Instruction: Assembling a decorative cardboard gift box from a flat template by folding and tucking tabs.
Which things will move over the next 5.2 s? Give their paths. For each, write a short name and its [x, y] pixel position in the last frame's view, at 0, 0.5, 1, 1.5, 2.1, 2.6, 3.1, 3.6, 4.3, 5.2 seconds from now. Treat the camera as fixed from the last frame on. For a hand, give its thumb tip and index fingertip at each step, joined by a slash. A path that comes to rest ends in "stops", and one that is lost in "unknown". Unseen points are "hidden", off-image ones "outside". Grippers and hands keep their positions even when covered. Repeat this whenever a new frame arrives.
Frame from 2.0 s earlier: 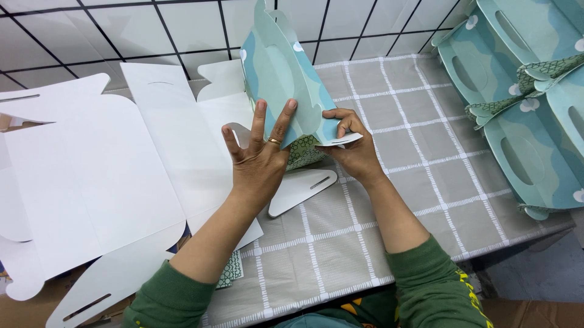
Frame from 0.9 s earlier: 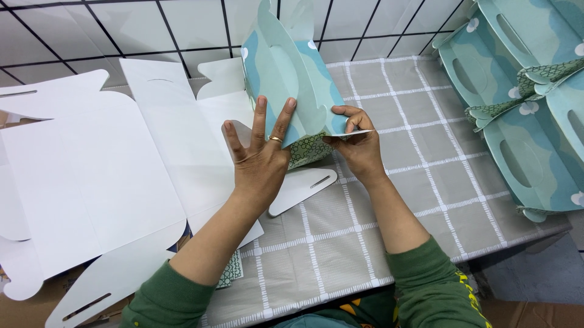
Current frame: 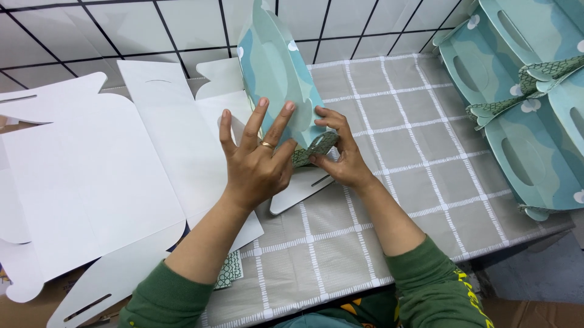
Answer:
teal cardboard gift box: [282, 94] [282, 94] [281, 95] [278, 95] [273, 98] [270, 95] [270, 95] [269, 96] [281, 92] [285, 104]
left hand: [287, 144]/[292, 147] [276, 154]/[276, 126] [285, 179]/[284, 158] [267, 152]/[252, 160] [265, 146]/[253, 162] [262, 142]/[254, 158] [273, 142]/[268, 146] [271, 154]/[278, 156] [301, 156]/[306, 149] [204, 99]/[186, 69]
right hand: [304, 156]/[315, 123] [300, 155]/[315, 128] [299, 157]/[319, 131] [307, 156]/[308, 149] [309, 166]/[315, 160] [310, 165]/[316, 158] [307, 157]/[310, 141] [305, 159]/[303, 148] [304, 152]/[304, 129] [344, 141]/[367, 95]

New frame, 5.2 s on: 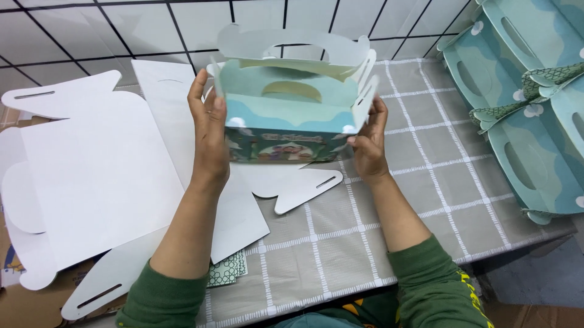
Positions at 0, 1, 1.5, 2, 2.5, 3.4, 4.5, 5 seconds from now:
teal cardboard gift box: [292, 105] [294, 111] [284, 94] [284, 97] [298, 121] [296, 120] [320, 135] [321, 140]
left hand: [216, 98]/[198, 68] [235, 97]/[183, 67] [300, 147]/[308, 140] [312, 165]/[318, 160] [235, 111]/[230, 94] [257, 115]/[229, 112] [280, 165]/[275, 112] [290, 188]/[283, 132]
right hand: [349, 141]/[371, 97] [338, 150]/[383, 86] [342, 127]/[340, 113] [316, 158]/[344, 117] [364, 141]/[377, 92] [366, 127]/[387, 96] [378, 109]/[399, 98] [331, 149]/[332, 148]

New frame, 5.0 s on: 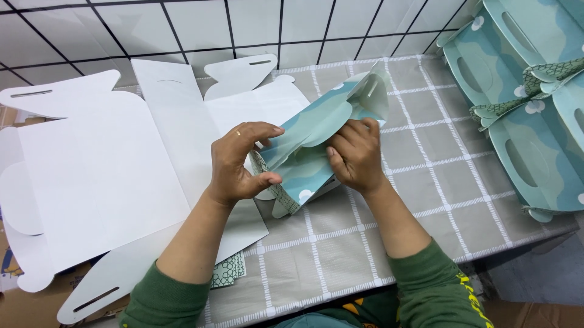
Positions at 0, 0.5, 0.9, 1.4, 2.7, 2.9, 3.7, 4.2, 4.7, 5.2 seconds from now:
teal cardboard gift box: [318, 141] [317, 139] [315, 136] [318, 132] [301, 110] [297, 104] [326, 139] [304, 126] [325, 133] [326, 126]
left hand: [286, 191]/[279, 134] [278, 170]/[284, 116] [271, 155]/[278, 110] [282, 182]/[296, 134] [303, 172]/[285, 118] [298, 164]/[293, 135] [257, 124]/[223, 82] [257, 127]/[231, 118] [282, 153]/[270, 134] [290, 159]/[275, 141]
right hand: [328, 150]/[330, 148] [325, 149]/[314, 138] [328, 148]/[317, 115] [332, 145]/[342, 113] [347, 184]/[337, 125] [332, 148]/[334, 121] [416, 121]/[406, 133] [397, 108]/[386, 82] [361, 116]/[377, 89] [301, 123]/[294, 116]

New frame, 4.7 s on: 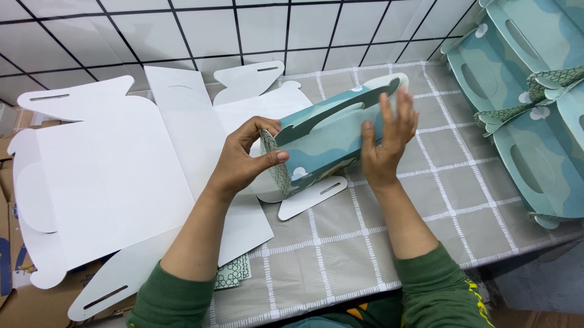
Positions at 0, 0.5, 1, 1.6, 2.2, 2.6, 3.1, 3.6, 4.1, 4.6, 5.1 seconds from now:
teal cardboard gift box: [330, 137] [332, 129] [336, 126] [338, 126] [322, 130] [314, 118] [293, 102] stops
left hand: [289, 155]/[277, 138] [296, 162]/[282, 144] [280, 134]/[263, 113] [283, 136]/[282, 133] [256, 122]/[256, 122] [245, 118]/[236, 101] [316, 177]/[312, 134] [297, 152]/[293, 153] [292, 144]/[290, 144] [301, 150]/[300, 148] [302, 155]/[294, 153]
right hand: [367, 120]/[382, 94] [308, 126]/[301, 120] [315, 125]/[309, 124] [306, 128]/[292, 118] [335, 107]/[344, 75] [366, 100]/[366, 99] [339, 109]/[331, 108] [325, 137]/[318, 134] [319, 146]/[320, 139] [315, 147]/[314, 128] [309, 145]/[301, 123]

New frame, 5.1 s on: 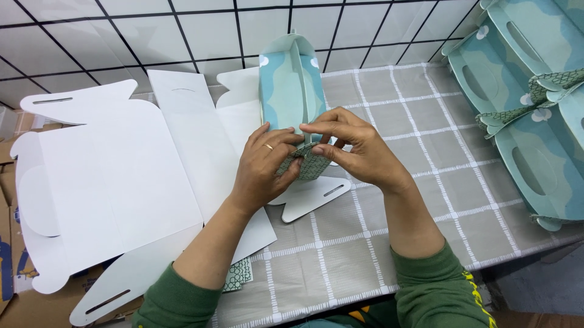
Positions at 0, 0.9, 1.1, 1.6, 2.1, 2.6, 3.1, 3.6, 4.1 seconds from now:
teal cardboard gift box: [294, 108] [294, 109] [293, 109] [290, 126] [310, 130] [311, 129] [314, 129] [294, 99] [356, 74]
left hand: [304, 157]/[296, 156] [304, 155]/[305, 139] [313, 163]/[297, 153] [251, 136]/[249, 139] [243, 114]/[246, 109] [241, 115]/[245, 113] [243, 119]/[248, 120] [229, 120]/[232, 119] [267, 129]/[261, 118]
right hand: [312, 148]/[303, 126] [309, 128]/[306, 118] [307, 137]/[303, 120] [354, 96]/[369, 72] [384, 85]/[369, 80] [369, 87]/[367, 83] [377, 82]/[377, 81] [375, 85]/[347, 123] [381, 97]/[360, 87]

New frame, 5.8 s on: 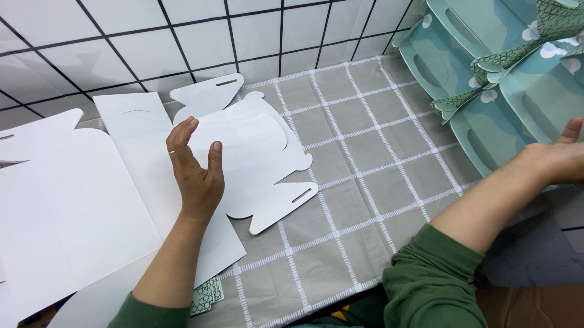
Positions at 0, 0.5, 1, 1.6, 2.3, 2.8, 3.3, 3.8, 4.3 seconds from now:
flat white cardboard box template: [141, 196] [141, 196] [141, 196] [141, 196] [141, 196] [141, 196] [140, 195] [138, 177] [176, 143]
left hand: [214, 144]/[196, 124] [213, 144]/[196, 125] [215, 143]/[199, 125] [246, 176]/[241, 152] [243, 175]/[238, 152] [243, 176]/[239, 153] [242, 162]/[244, 147] [226, 150]/[224, 135] [153, 134]/[144, 117]

